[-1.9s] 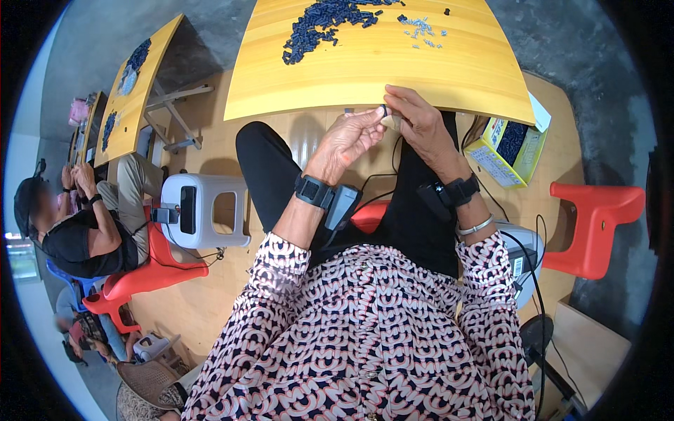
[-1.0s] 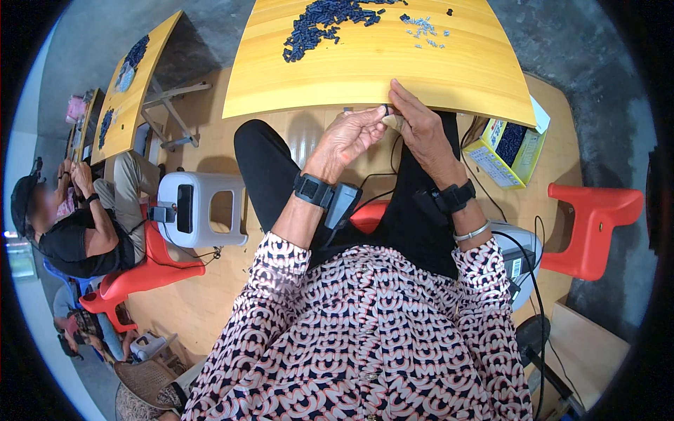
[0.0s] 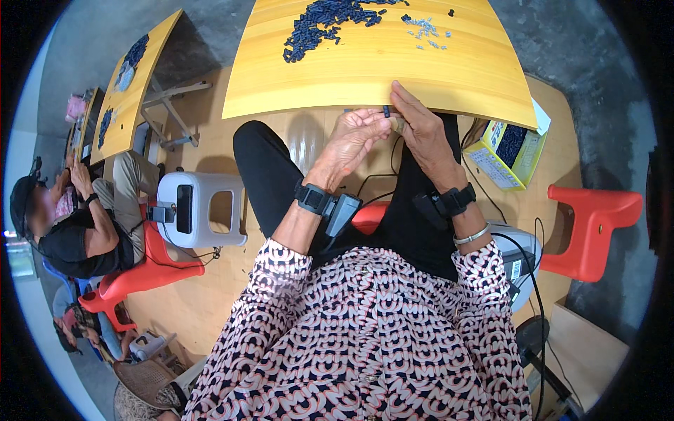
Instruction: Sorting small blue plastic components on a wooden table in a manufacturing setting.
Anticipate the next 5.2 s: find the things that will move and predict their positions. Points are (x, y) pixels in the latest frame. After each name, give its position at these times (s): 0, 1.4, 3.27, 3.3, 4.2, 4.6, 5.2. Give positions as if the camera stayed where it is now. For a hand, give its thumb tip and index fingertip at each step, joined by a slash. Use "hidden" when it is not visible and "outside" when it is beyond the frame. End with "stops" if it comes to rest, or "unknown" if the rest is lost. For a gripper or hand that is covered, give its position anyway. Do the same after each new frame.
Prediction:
small dark blue plastic housing: (386, 111) (385, 111) (408, 132) (411, 133) hidden hidden hidden
left hand: (387, 121)/(389, 110) (384, 122)/(390, 113) (390, 106)/(413, 116) (394, 106)/(417, 117) (357, 55)/(376, 56) (357, 53)/(374, 47) (367, 55)/(387, 52)
right hand: (402, 119)/(396, 95) (402, 119)/(395, 95) (432, 134)/(420, 117) (434, 135)/(422, 119) (556, 127)/(559, 120) (452, 21)/(450, 16) (395, 14)/(390, 13)

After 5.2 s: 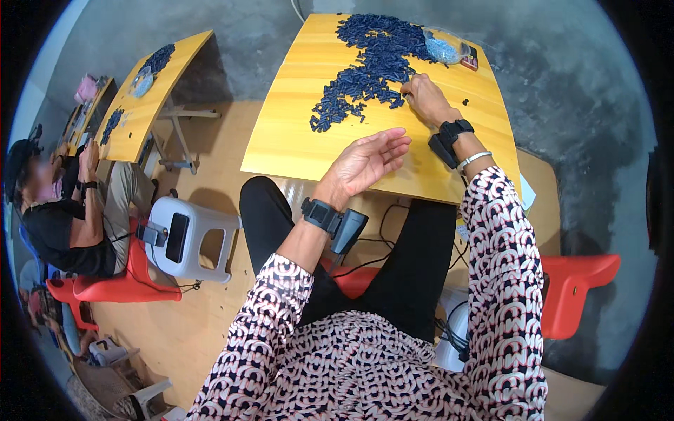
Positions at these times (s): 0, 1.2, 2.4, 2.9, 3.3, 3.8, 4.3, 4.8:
right hand: (412, 92)/(407, 89) (404, 139)/(401, 127) (452, 117)/(446, 110) (460, 121)/(452, 117) (461, 115)/(456, 113) (452, 116)/(446, 112) (452, 112)/(448, 110) (449, 111)/(445, 107)

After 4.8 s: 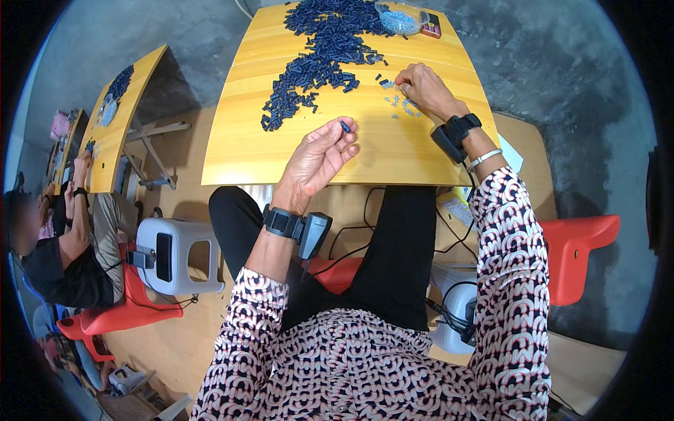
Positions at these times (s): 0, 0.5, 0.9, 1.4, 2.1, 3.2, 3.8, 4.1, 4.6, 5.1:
tiny light blue-grey insert: hidden hidden (401, 80) (352, 114) (344, 121) (347, 122) (346, 121) hidden hidden hidden
right hand: (407, 84)/(403, 81) (403, 84)/(399, 84) (408, 84)/(406, 81) (359, 111)/(354, 105) (350, 125)/(347, 119) (363, 131)/(358, 122) (357, 128)/(355, 123) (361, 132)/(349, 122) (354, 125)/(348, 123) (355, 129)/(349, 124)

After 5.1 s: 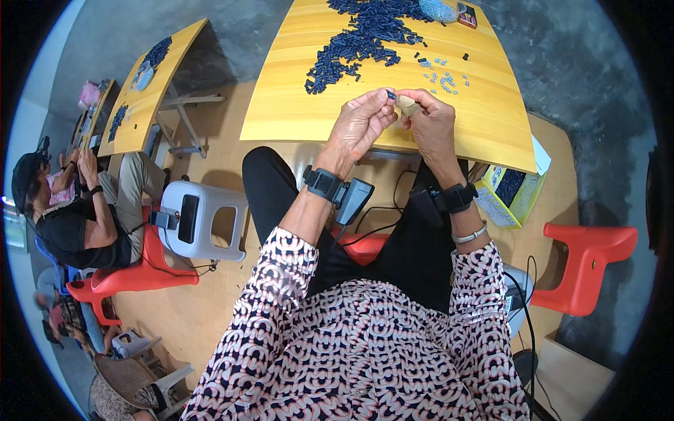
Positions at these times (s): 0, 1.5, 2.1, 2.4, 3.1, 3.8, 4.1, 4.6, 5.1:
thin dark plastic insert: (417, 55) (417, 55) (417, 53) (401, 66) (390, 95) (393, 99) (395, 101) stops
right hand: (402, 102)/(396, 97) (430, 47)/(429, 46) (425, 51)/(423, 52) (413, 70)/(409, 67) (404, 100)/(397, 93) (401, 110)/(400, 102) stops

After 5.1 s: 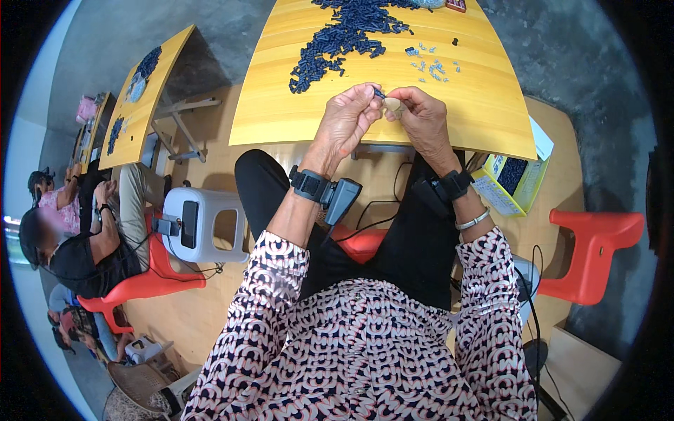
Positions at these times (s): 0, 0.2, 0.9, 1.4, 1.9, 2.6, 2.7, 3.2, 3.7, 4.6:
left hand: (369, 87)/(379, 88) (370, 87)/(380, 89) (367, 87)/(378, 91) (365, 85)/(375, 88) (366, 87)/(377, 91) (370, 87)/(386, 96) (369, 88)/(385, 97) (373, 90)/(381, 93) (385, 102)/(391, 83) (386, 101)/(391, 84)
right hand: (391, 106)/(389, 97) (394, 106)/(391, 97) (388, 105)/(390, 97) (384, 99)/(386, 96) (392, 101)/(387, 92) (384, 102)/(383, 82) (382, 104)/(378, 82) (386, 103)/(383, 86) (389, 102)/(388, 85) (402, 105)/(389, 83)

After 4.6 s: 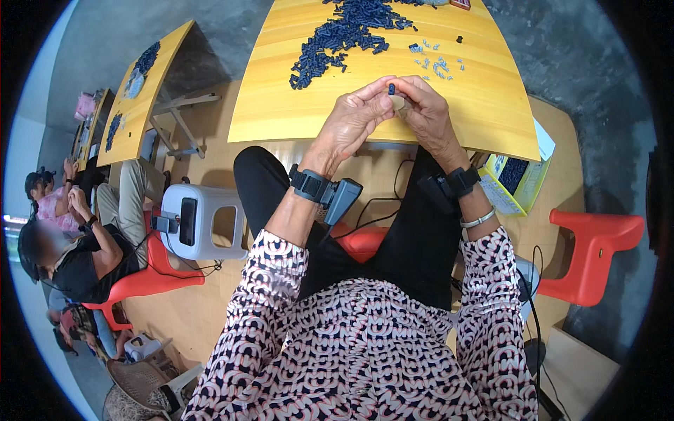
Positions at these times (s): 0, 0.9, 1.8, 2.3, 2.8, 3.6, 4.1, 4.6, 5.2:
small dark blue plastic housing: (392, 89) (394, 90) (395, 96) (397, 101) (396, 101) (397, 94) (546, 96) hidden hidden
left hand: (389, 99)/(394, 82) (391, 100)/(393, 83) (394, 106)/(395, 89) (396, 113)/(397, 92) (396, 113)/(398, 92) (393, 106)/(395, 85) (378, 96)/(387, 85) (381, 94)/(391, 87) (375, 91)/(387, 88)
right hand: (405, 103)/(393, 81) (396, 103)/(393, 82) (405, 113)/(397, 87) (399, 117)/(399, 91) (404, 115)/(399, 91) (409, 108)/(402, 85) (545, 107)/(552, 92) (569, 160)/(576, 151) (398, 47)/(396, 46)

